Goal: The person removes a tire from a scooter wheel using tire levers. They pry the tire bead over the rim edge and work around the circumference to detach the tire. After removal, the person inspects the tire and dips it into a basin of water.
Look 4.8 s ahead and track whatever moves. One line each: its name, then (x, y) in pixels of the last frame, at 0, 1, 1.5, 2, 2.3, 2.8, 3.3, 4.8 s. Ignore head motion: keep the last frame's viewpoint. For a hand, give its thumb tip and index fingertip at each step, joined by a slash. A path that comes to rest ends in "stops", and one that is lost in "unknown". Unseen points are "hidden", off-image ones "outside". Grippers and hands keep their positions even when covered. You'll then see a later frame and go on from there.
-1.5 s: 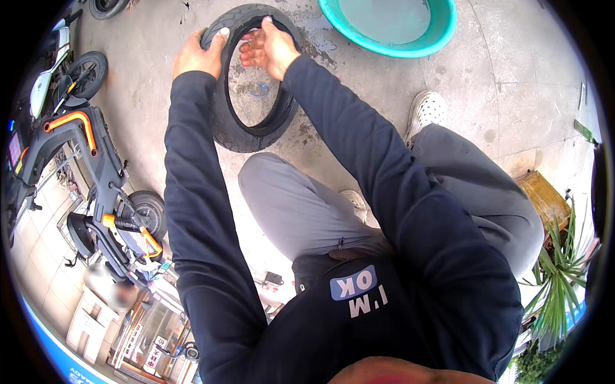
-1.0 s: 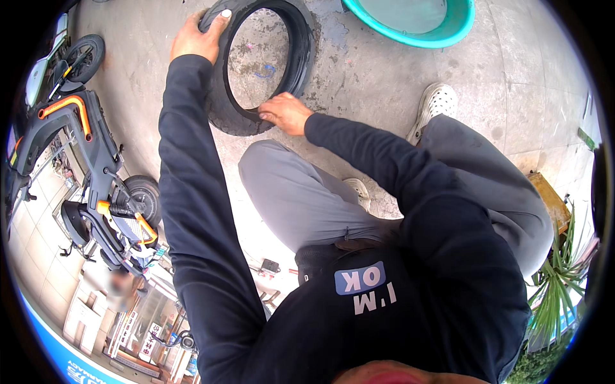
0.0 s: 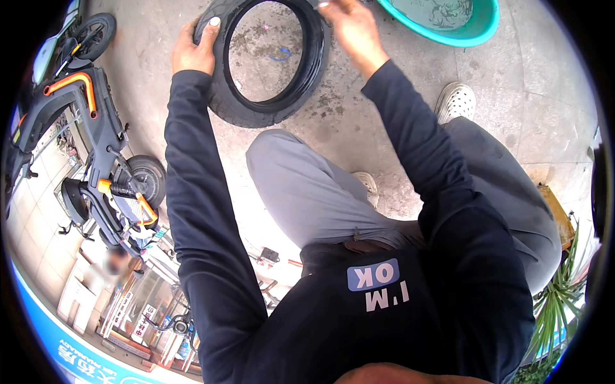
black treaded scooter tire: (264, 56) (270, 63) (273, 64) (273, 67) (273, 69) (277, 78) (245, 363) outside
left hand: (219, 19)/(202, 14) (222, 29)/(203, 22) (226, 32)/(206, 23) (232, 44)/(213, 30) (237, 32)/(215, 24) (275, 81)/(223, 63) (253, 376)/(231, 360) outside
right hand: (330, 6)/outside (244, 94)/(242, 95) (248, 101)/(245, 103) (330, 58)/(313, 54) (346, 65)/(320, 48) (380, 21)/(359, 3) unknown

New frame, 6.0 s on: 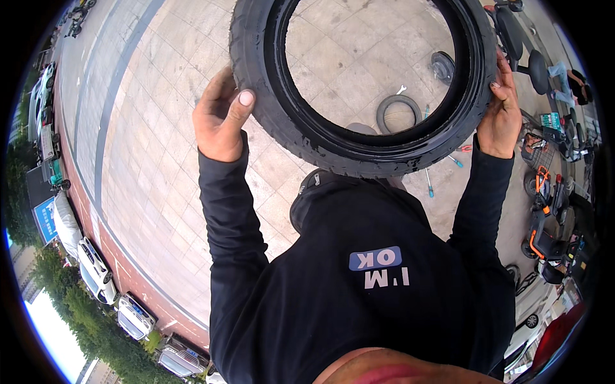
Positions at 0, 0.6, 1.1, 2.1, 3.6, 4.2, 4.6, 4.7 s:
black treaded scooter tire: (363, 67) outside hidden hidden hidden hidden hidden hidden

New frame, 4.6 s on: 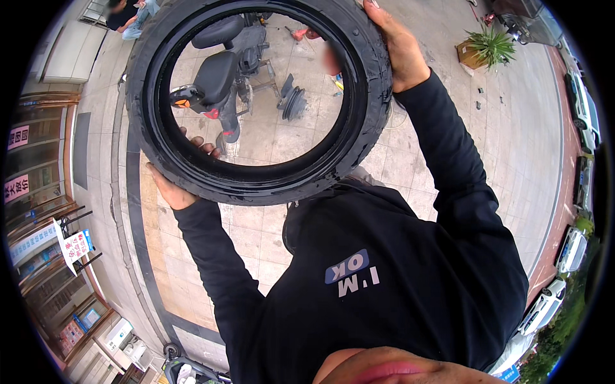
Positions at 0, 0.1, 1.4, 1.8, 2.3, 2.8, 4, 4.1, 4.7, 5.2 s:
black treaded scooter tire: (258, 94) (261, 92) (318, 101) (271, 72) (310, 93) (308, 102) (294, 120) (294, 120) (292, 120) (297, 114)
black wheel rim with hub motor: (294, 104) (294, 104) (294, 104) (294, 104) (294, 104) (294, 104) (284, 105) (284, 106) (283, 110) (287, 107)
left hand: (143, 167)/(182, 129) (144, 164)/(184, 127) (266, 160)/(233, 112) (333, 101)/(322, 91) (313, 79)/(311, 82) (296, 103)/(307, 101) (300, 116)/(301, 121) (300, 116)/(301, 121) (297, 116)/(303, 121) (274, 99)/(270, 105)
right hand: (371, 3)/(325, 20) (370, 2)/(330, 20) (388, 22)/(366, 35) outside (337, 81)/(312, 68) (324, 90)/(301, 89) (281, 101)/(276, 97) (282, 102)/(277, 98) (285, 111)/(280, 106) (328, 80)/(328, 76)

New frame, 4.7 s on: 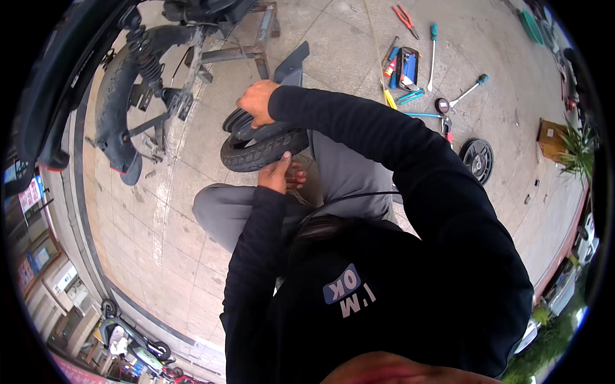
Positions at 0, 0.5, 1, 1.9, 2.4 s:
black treaded scooter tire: (264, 150) (280, 138) stops
black wheel rim with hub motor: (254, 123) (268, 111) (271, 124) (275, 115) (272, 113)
tire lever with teal handle: (432, 56) (432, 56) (427, 55) (395, 42) (359, 68)
left hand: (276, 148)/(288, 158) (246, 89)/(238, 97) (245, 102)/(242, 112) (261, 92)/(248, 109) (263, 89)/(249, 108)
right hand: (257, 124)/(252, 108) (371, 83)/(374, 74) (426, 74)/(434, 75) (448, 12)/(417, 6) (385, 34)/(379, 38)

